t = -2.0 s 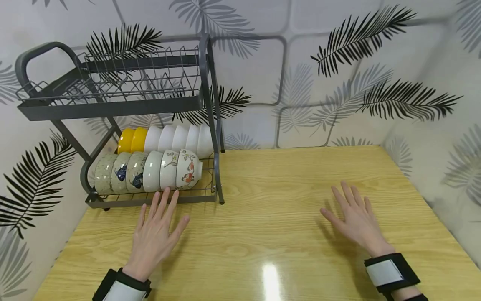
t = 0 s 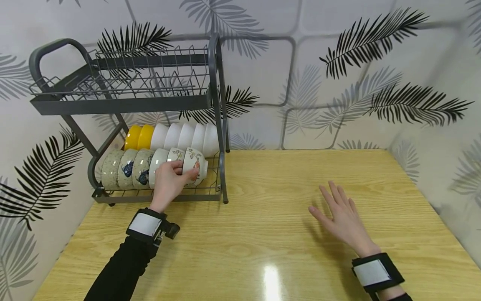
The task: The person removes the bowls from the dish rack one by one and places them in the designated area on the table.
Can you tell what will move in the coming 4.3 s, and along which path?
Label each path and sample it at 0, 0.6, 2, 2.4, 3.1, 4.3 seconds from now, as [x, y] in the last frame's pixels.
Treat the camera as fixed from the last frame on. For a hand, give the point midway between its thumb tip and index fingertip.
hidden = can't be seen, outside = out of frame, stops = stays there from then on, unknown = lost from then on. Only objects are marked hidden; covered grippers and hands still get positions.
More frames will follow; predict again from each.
white bowl with red floral pattern: [195, 167] [197, 167] [216, 174] [246, 190] [260, 197] [289, 196]
left hand: [200, 167] [199, 167] [214, 183] [242, 196] [252, 206] [249, 197]

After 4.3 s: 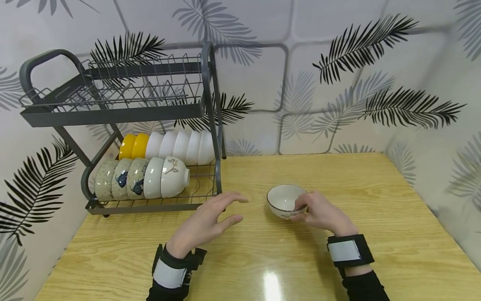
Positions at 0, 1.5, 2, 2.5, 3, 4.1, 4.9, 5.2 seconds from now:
white bowl with red floral pattern: [286, 201] [280, 186] stops
left hand: [246, 205] [243, 203] [220, 183] [190, 173] [180, 173] [179, 180] [179, 177] [178, 175]
right hand: [291, 212] [276, 178] [275, 177] [279, 178] [292, 174] [297, 171] stops

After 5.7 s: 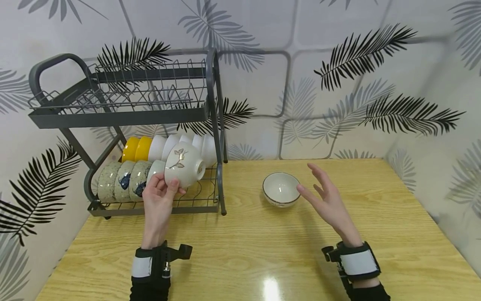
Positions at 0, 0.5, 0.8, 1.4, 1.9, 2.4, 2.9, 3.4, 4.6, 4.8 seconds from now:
white bowl with leafy branch pattern: [185, 165] [203, 166] [222, 176] [252, 200] [258, 208] [261, 212] [267, 206] [277, 191] [286, 185] [286, 185]
left hand: [182, 174] [198, 180] [213, 189] [241, 210] [250, 217] [254, 222] [254, 214] [253, 209] stops
right hand: [300, 174] [302, 172] [299, 176] [277, 194] [266, 216] [269, 227] [270, 221] [277, 208] [283, 200] [282, 200]

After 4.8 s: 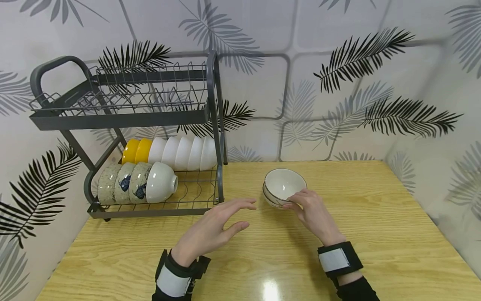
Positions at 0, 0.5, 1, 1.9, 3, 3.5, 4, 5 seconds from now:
left hand: [253, 211] [253, 210] [248, 207] [216, 183] [168, 174] [162, 177] [161, 181] [163, 185]
right hand: [282, 201] [280, 200] [280, 199] [285, 190] [290, 185] stops

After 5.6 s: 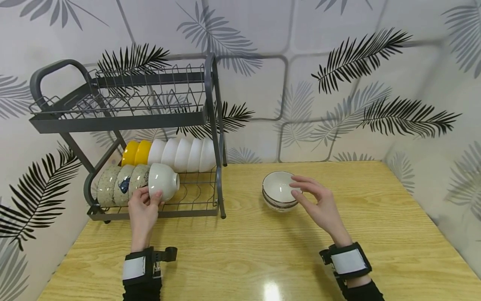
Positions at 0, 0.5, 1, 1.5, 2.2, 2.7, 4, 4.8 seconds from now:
pale green bowl with dark rim: [163, 182] [168, 179] [171, 171] [186, 167] [223, 176] [248, 188] [285, 185] [284, 186]
left hand: [165, 187] [168, 184] [171, 179] [185, 179] [225, 192] [245, 204] [255, 206] [254, 208]
right hand: [290, 186] [291, 186] [290, 186] [291, 185] [286, 187] [274, 194] [284, 201] [280, 203]

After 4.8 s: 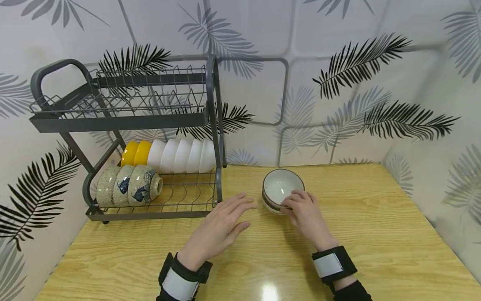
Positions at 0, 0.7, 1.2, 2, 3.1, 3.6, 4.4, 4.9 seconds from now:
left hand: [254, 209] [241, 204] [209, 189] [166, 180] [151, 185] stops
right hand: [280, 205] [279, 203] [280, 203] [279, 204] [279, 204] [278, 204] [288, 193] [295, 187]

